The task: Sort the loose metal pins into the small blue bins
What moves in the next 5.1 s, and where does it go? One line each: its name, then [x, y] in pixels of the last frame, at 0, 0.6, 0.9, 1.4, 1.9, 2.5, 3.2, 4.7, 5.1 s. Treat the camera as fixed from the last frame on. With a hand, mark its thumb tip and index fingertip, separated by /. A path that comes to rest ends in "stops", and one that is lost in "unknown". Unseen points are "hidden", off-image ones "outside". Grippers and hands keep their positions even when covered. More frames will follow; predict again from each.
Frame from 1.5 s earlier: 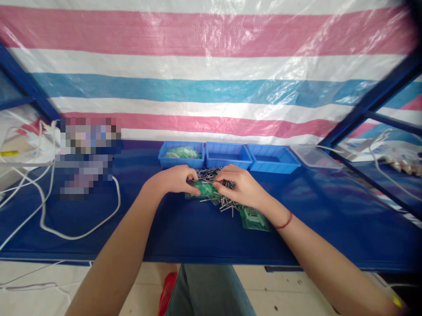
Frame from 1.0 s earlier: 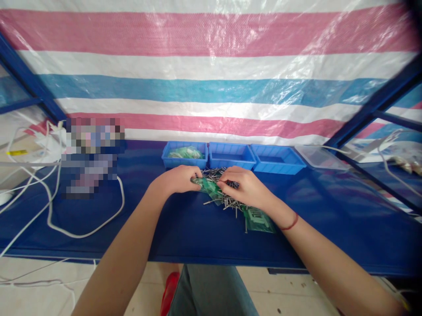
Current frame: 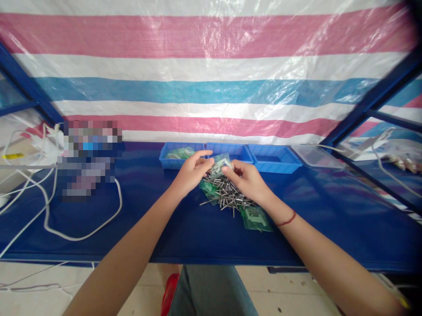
small green plastic bag of parts: [220, 164] [220, 166] [221, 161] [219, 162] [191, 152] hidden hidden hidden hidden
small green plastic bag of parts: [208, 187] [208, 187] [208, 187] [208, 187] [208, 187] [208, 186] [215, 163] [223, 166] [217, 161]
left hand: [214, 161]/[215, 157] [216, 164]/[215, 171] [215, 159]/[216, 163] [213, 163]/[212, 156] [188, 152]/[189, 149] [201, 195]/[208, 184] [209, 160]/[209, 156] [211, 162]/[214, 164] [207, 160]/[208, 155]
right hand: [222, 170]/[231, 178] [227, 164]/[234, 178] [231, 160]/[225, 161] [227, 164]/[224, 159] [229, 164]/[226, 160] [221, 181]/[223, 187] [221, 173]/[226, 181] [234, 157]/[229, 164] [227, 166]/[226, 157]

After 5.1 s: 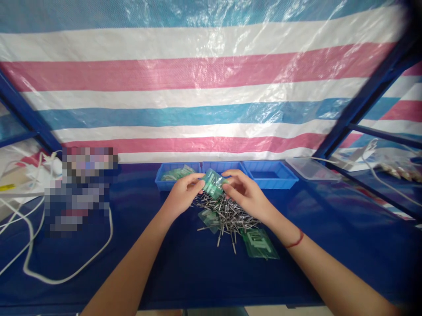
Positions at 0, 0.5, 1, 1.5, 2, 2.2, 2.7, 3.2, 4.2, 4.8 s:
small green plastic bag of parts: [214, 183] [173, 172] hidden hidden hidden hidden hidden hidden hidden hidden
small green plastic bag of parts: [210, 219] [210, 219] [210, 219] [209, 219] [199, 195] [206, 190] [215, 187] [215, 185] [166, 174] hidden
left hand: [204, 182]/[205, 176] [167, 172]/[169, 171] [197, 188]/[192, 196] [203, 210]/[200, 216] [194, 188]/[191, 195] [196, 185]/[195, 192] [207, 185]/[206, 195] [207, 181]/[207, 193] [156, 171]/[164, 169] [172, 175]/[173, 169]
right hand: [224, 187]/[222, 178] [220, 195]/[218, 192] [215, 239]/[207, 220] [213, 230]/[206, 220] [211, 214]/[209, 205] [213, 204]/[211, 190] [222, 187]/[221, 190] [225, 184]/[221, 184] [224, 187]/[226, 175] [219, 196]/[217, 183]

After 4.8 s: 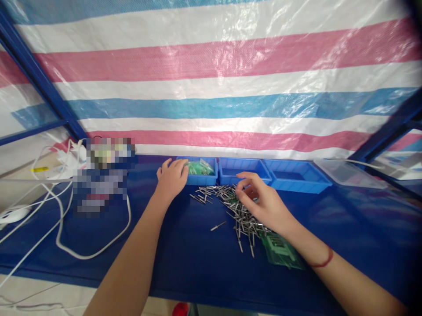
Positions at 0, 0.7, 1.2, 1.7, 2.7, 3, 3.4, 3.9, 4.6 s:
small green plastic bag of parts: [281, 249] [281, 249] [281, 249] [295, 246] [235, 174] [233, 183] [230, 178] [242, 176] [187, 159]
left hand: [187, 167]/[189, 161] [228, 197]/[232, 197] [253, 215]/[251, 214] [285, 249]/[283, 248] [224, 175]/[226, 176] [226, 173]/[229, 179] [223, 171]/[223, 173] [227, 172]/[231, 175] [182, 158]/[182, 156]
right hand: [238, 192]/[237, 179] [252, 189]/[246, 193] [255, 186]/[248, 190] [256, 186]/[248, 188] [244, 188]/[240, 192] [240, 192]/[249, 203] [243, 187]/[244, 189] [259, 171]/[254, 172] [257, 173]/[259, 165]

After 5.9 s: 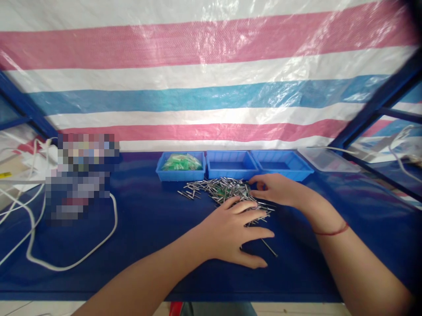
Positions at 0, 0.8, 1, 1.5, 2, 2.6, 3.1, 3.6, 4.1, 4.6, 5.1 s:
small green plastic bag of parts: [245, 187] [245, 188] [245, 188] [245, 186] [257, 182] [232, 178] [230, 187] [228, 187] [234, 174] [232, 176] [166, 143]
left hand: [268, 269]/[273, 237] [264, 250]/[267, 237] [263, 248]/[266, 235] [262, 246]/[264, 234] [251, 206]/[249, 190] [224, 179]/[225, 180] [223, 177]/[223, 178] [223, 178]/[223, 181] [226, 178]/[224, 182] [226, 180]/[220, 180] [166, 149]/[163, 147]
right hand: [250, 192]/[247, 186] [252, 193]/[253, 194] [253, 193]/[256, 195] [260, 189]/[262, 189] [261, 176]/[261, 173] [242, 177]/[241, 170] [236, 183]/[236, 185] [234, 182]/[236, 185] [246, 168]/[245, 174] [240, 175]/[238, 167] [246, 168]/[245, 155]

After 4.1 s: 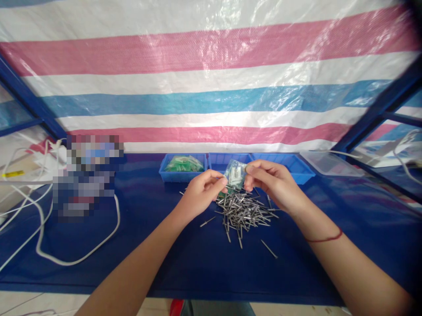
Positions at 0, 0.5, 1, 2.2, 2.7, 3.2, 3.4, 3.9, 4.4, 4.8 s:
small green plastic bag of parts: [235, 176] [233, 177] [170, 145] [175, 160] stops
small green plastic bag of parts: [225, 192] [225, 192] [225, 192] [225, 192] [225, 193] [225, 191] [225, 190] [223, 174] [224, 176] [227, 176]
left hand: [227, 179]/[225, 183] [227, 181]/[222, 181] [170, 150]/[167, 149] [225, 196]/[228, 196] [220, 196]/[220, 199] [222, 193]/[224, 188] [220, 191]/[225, 183] [214, 175]/[214, 163] [216, 174]/[216, 183] [217, 173]/[219, 174]
right hand: [247, 170]/[246, 176] [241, 176]/[239, 169] [246, 170]/[246, 157] [236, 195]/[233, 194] [235, 203]/[232, 199] [235, 201]/[234, 202] [234, 201]/[234, 202] [230, 185]/[239, 194] [236, 176]/[236, 183] [240, 171]/[233, 174]

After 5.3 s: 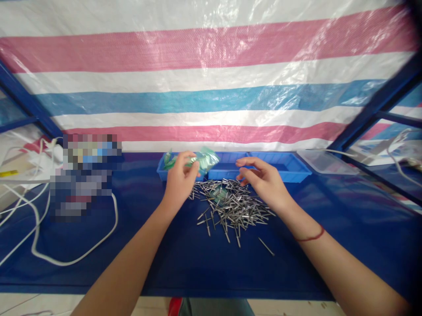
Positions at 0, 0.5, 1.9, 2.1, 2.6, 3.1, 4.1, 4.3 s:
small green plastic bag of parts: [205, 160] [193, 158] [192, 161] [193, 161] hidden hidden hidden hidden
small green plastic bag of parts: [220, 196] [220, 196] [218, 197] [218, 197] [228, 184] [227, 184] [231, 170] [230, 173]
left hand: [197, 164]/[194, 157] [191, 162]/[192, 156] [184, 161]/[187, 158] [186, 162]/[189, 157] [219, 182]/[218, 173] [216, 180]/[216, 181] [220, 173]/[217, 178] [219, 172]/[216, 178]
right hand: [239, 169]/[237, 165] [238, 170]/[237, 165] [220, 201]/[223, 195] [220, 200]/[223, 197] [224, 191]/[227, 182] [228, 181]/[224, 181] [236, 173]/[229, 174] [238, 172]/[228, 170]

